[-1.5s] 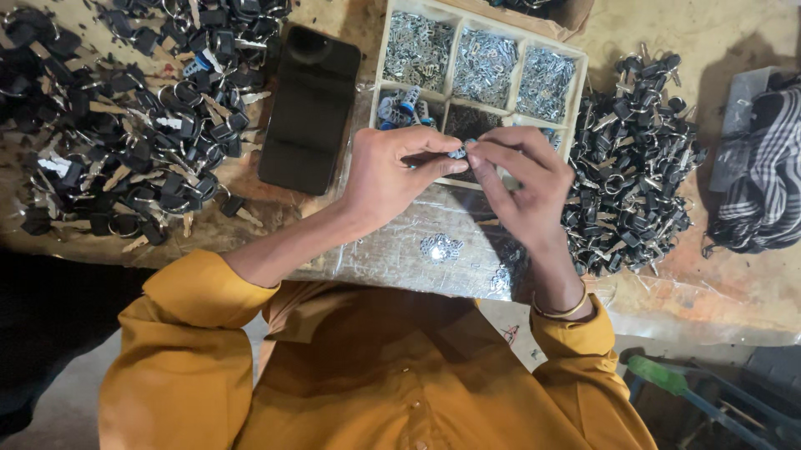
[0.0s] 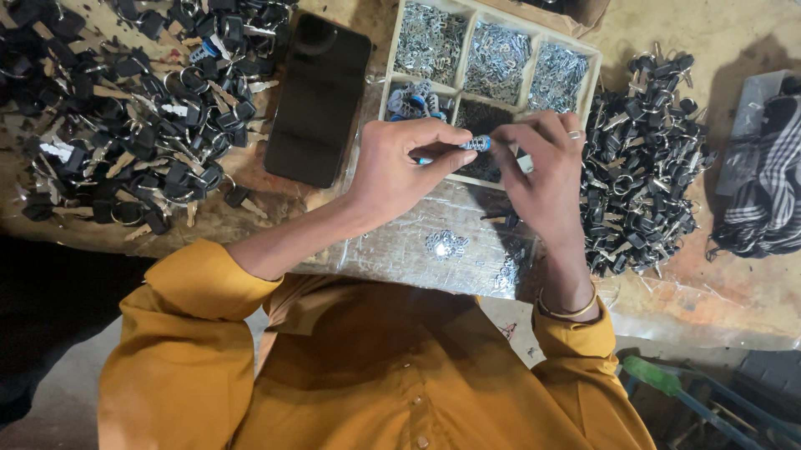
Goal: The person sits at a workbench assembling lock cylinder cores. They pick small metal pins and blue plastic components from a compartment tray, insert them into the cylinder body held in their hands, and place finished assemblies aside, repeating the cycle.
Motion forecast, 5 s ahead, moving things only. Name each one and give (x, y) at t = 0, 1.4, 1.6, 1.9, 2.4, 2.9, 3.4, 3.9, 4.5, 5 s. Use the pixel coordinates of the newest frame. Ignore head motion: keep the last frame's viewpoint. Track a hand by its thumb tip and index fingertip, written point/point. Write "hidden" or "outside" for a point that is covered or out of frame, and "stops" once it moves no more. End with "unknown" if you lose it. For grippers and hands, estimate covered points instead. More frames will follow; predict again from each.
left hand: (468, 155)/(469, 136) (465, 160)/(469, 143) (464, 159)/(467, 144) (463, 154)/(463, 142) (463, 156)/(465, 144) (462, 158)/(465, 144) (464, 159)/(465, 145) (462, 161)/(463, 147) stops
right hand: (495, 148)/(498, 139) (483, 147)/(485, 140) (483, 153)/(483, 142) (487, 154)/(488, 141) (499, 144)/(507, 131) (491, 149)/(495, 138) (489, 151)/(488, 143) (482, 157)/(483, 145) (534, 182)/(538, 167) (488, 261)/(503, 247)

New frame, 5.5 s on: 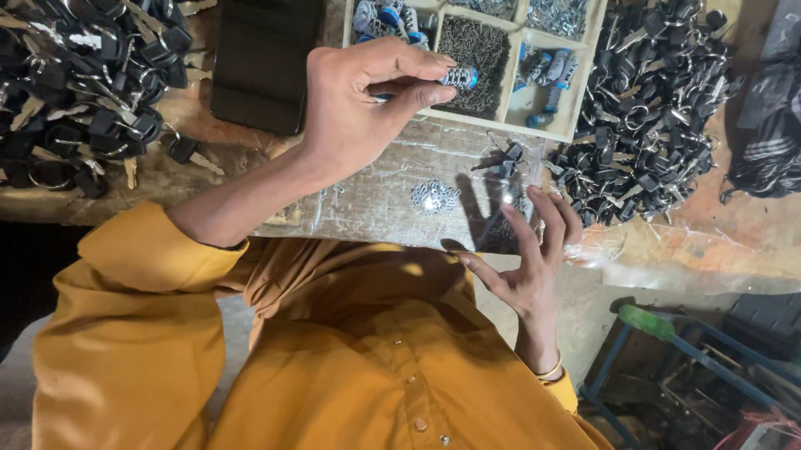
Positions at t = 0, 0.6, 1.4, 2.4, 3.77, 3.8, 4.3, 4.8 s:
silver lock cylinder core with blue end: (459, 79) (458, 77) (459, 94) (417, 242) (400, 241) stops
left hand: (444, 88)/(442, 71) (441, 86)/(437, 71) (442, 101)/(441, 87) (409, 261)/(405, 246) (393, 255)/(387, 239) stops
right hand: (459, 251)/(503, 210) (438, 259)/(465, 221) (462, 233)/(463, 222) (428, 256)/(432, 241) (417, 248)/(426, 245) (415, 249)/(425, 245) (425, 246)/(440, 223) (432, 250)/(437, 241)

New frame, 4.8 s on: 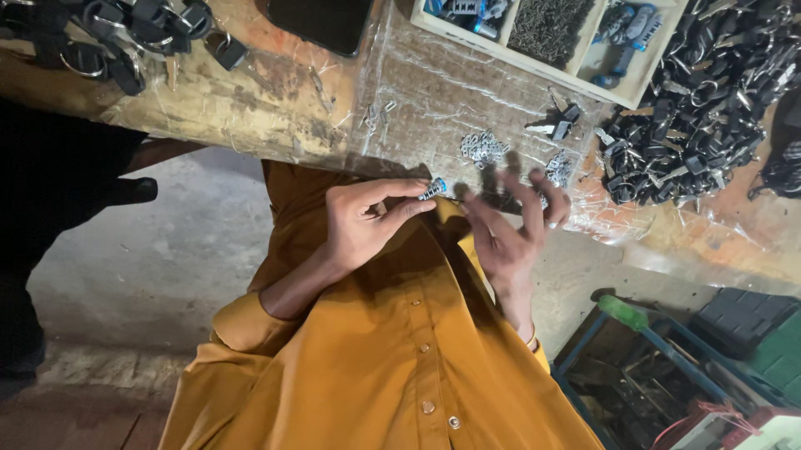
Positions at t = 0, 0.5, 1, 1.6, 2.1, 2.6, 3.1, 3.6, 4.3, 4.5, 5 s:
silver lock cylinder core with blue end: (433, 189) (441, 190) (445, 191) (436, 190) (439, 189) (456, 246) (427, 195) (425, 187) (436, 179) (439, 179) (442, 183)
left hand: (423, 202)/(419, 188) (431, 204)/(427, 186) (426, 207)/(431, 194) (426, 203)/(421, 188) (430, 205)/(427, 185) (450, 248)/(453, 233) (417, 208)/(413, 192) (416, 200)/(411, 185) (422, 193)/(421, 176) (424, 194)/(424, 178) (425, 200)/(427, 190)
right hand: (463, 207)/(472, 197) (459, 204)/(467, 200) (448, 208)/(463, 198) (482, 220)/(490, 218) (451, 203)/(474, 190) (470, 253)/(477, 236) (485, 221)/(526, 194) (486, 219)/(501, 208) (454, 199)/(459, 192) (449, 196)/(468, 187) (444, 205)/(448, 192)

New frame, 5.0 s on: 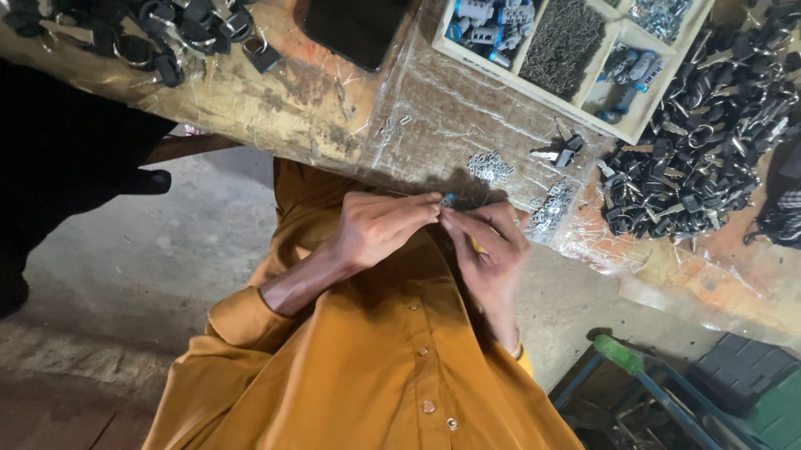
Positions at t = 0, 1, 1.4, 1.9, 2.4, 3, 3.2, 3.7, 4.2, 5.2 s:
silver lock cylinder core with blue end: (446, 201) (439, 199) (442, 200) (446, 215) (414, 214) (405, 207) (409, 203) (410, 201) (421, 206) (443, 216)
left hand: (429, 215)/(431, 207) (430, 212)/(426, 195) (426, 214)/(430, 201) (433, 227)/(435, 207) (402, 217)/(407, 201) (394, 211)/(396, 195) (397, 208)/(400, 193) (398, 205)/(401, 193) (415, 220)/(420, 197) (427, 231)/(436, 213)
right hand: (446, 222)/(451, 210) (478, 225)/(486, 219) (445, 216)/(461, 203) (453, 229)/(458, 201) (415, 249)/(413, 233) (405, 182)/(399, 171) (412, 184)/(406, 174) (409, 186)/(403, 176) (423, 242)/(421, 228) (445, 234)/(463, 216)

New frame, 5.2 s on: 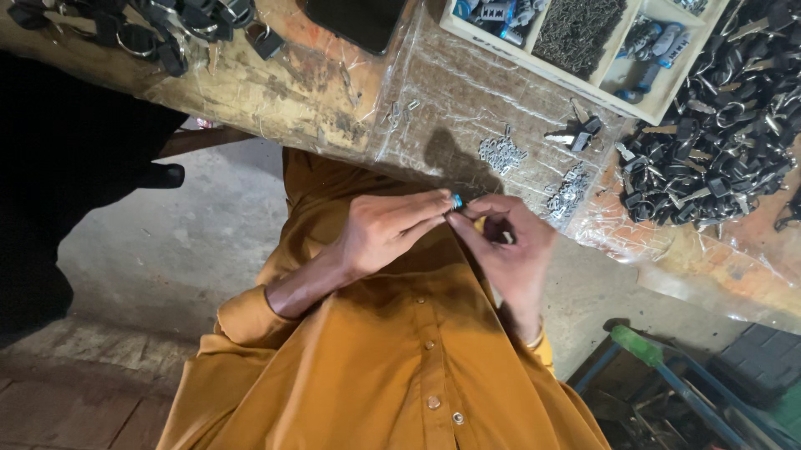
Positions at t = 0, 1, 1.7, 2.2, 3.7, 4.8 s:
small bunch of black-headed keys: (579, 132) (578, 242) (520, 214) hidden hidden hidden
small bunch of black-headed keys: hidden hidden hidden hidden (672, 167) (578, 126)
left hand: (439, 219)/(447, 200) (446, 196)/(452, 184) (452, 202)/(447, 186) (453, 186)/(447, 167) (603, 50)/(617, 44) (592, 100)/(597, 68)
right hand: (457, 221)/(475, 202) (590, 201)/(597, 196) (478, 211)/(478, 192) outside (657, 166)/(685, 159) (365, 170)/(373, 161)

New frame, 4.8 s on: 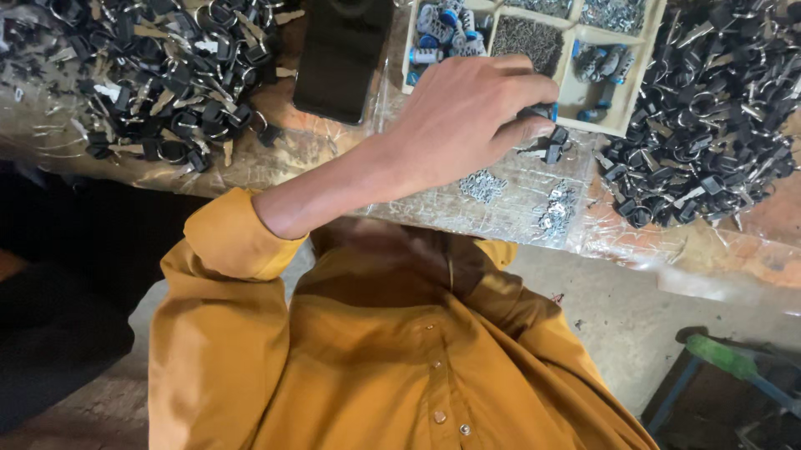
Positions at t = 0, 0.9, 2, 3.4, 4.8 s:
silver lock cylinder core with blue end: (542, 112) (572, 122) (525, 58) (515, 65) (513, 66)
left hand: (547, 129)/(546, 101) (575, 142)/(581, 119) (513, 76)/(525, 43) (511, 80)/(512, 54) (508, 77)/(508, 56)
right hand: (376, 216)/(382, 207) (520, 212)/(539, 200) (544, 77)/(553, 62) (530, 66)/(532, 50) (531, 66)/(529, 52)

